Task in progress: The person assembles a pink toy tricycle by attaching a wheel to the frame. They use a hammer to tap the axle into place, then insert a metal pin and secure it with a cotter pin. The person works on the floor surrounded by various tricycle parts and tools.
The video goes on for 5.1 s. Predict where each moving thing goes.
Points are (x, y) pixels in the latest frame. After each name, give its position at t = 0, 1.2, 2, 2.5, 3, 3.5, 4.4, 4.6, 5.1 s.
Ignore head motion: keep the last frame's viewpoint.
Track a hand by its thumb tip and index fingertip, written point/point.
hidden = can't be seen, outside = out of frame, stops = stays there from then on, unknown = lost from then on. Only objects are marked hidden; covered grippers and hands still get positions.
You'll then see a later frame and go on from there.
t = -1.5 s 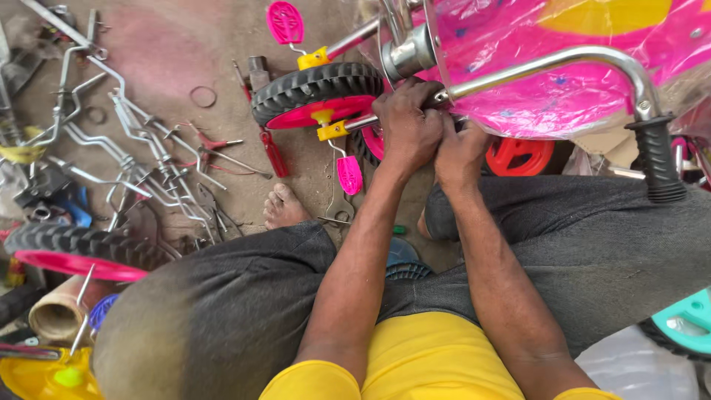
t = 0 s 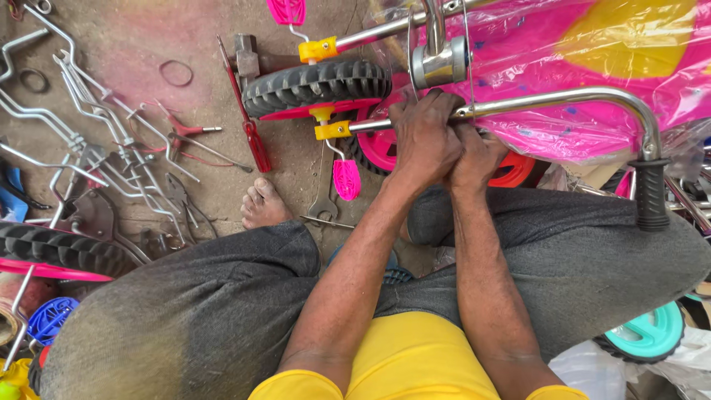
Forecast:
pink toy tricycle with chrome handlebar: (472, 69) (455, 53) (462, 34) (461, 32) (456, 39) (455, 40) (452, 40) (466, 38) (462, 48)
left hand: (452, 121)/(461, 102) (435, 107)/(442, 92) (434, 99)/(443, 81) (434, 98)/(446, 81) (430, 98)/(444, 80) (442, 94)/(444, 82) (442, 93)/(446, 78) (451, 92)/(453, 83) (446, 96)/(451, 82)
right hand: (460, 124)/(461, 117) (452, 108)/(450, 105) (452, 110)/(450, 103) (448, 107)/(445, 109) (461, 98)/(449, 113) (460, 94)/(446, 112) (463, 102)/(450, 108) (469, 95)/(452, 116) (466, 96)/(454, 109)

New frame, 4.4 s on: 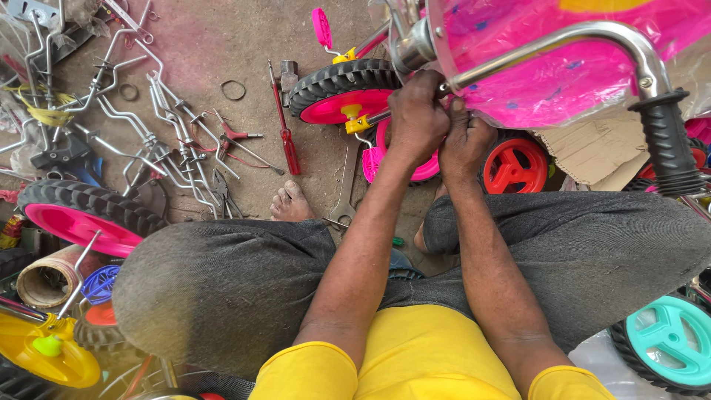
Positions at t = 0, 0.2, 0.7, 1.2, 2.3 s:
pink toy tricycle with chrome handlebar: (447, 49) (459, 49) (457, 57) (438, 57) (415, 75)
left hand: (441, 93)/(443, 80) (449, 94)/(451, 86) (445, 97)/(450, 85) (408, 78)/(426, 69) (348, 42)/(388, 30)
right hand: (459, 99)/(450, 109) (467, 96)/(454, 119) (463, 97)/(456, 112) (446, 94)/(447, 91) (467, 77)/(500, 63)

